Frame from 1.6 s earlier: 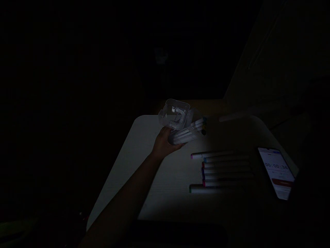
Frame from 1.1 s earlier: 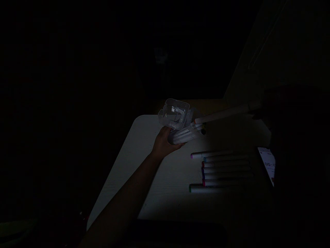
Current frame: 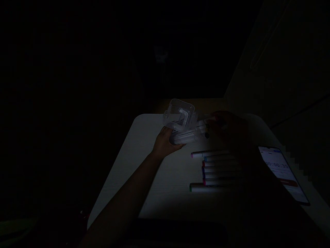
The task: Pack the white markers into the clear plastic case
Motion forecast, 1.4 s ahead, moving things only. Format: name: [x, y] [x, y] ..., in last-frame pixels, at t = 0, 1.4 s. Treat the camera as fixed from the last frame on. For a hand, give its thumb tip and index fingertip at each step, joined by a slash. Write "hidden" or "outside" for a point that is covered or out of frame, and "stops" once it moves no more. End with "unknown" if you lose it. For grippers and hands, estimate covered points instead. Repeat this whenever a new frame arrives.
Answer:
right hand: [210, 121]/[210, 116] [208, 122]/[203, 118]

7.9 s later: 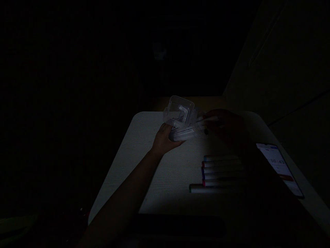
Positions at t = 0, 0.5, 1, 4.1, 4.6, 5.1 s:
white marker with pink tip: [197, 125] [194, 126] [191, 127] hidden hidden hidden

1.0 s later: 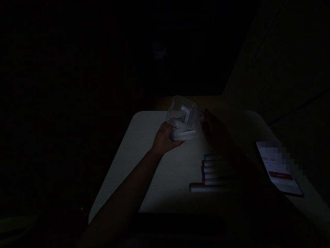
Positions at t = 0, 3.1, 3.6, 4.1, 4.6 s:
white marker with light blue tip: [226, 156] hidden hidden hidden [201, 126]

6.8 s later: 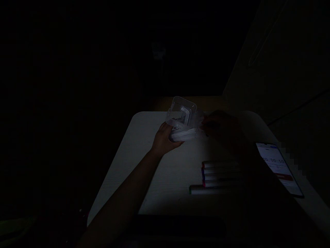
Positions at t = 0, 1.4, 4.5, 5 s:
right hand: [202, 126]/[202, 125] [212, 130]/[212, 128] unknown

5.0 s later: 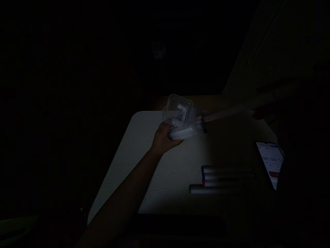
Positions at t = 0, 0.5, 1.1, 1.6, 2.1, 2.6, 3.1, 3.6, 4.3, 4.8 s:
white marker with red tip: hidden hidden [206, 122] [205, 124] [204, 124] [204, 125] [203, 125] [201, 127] stops

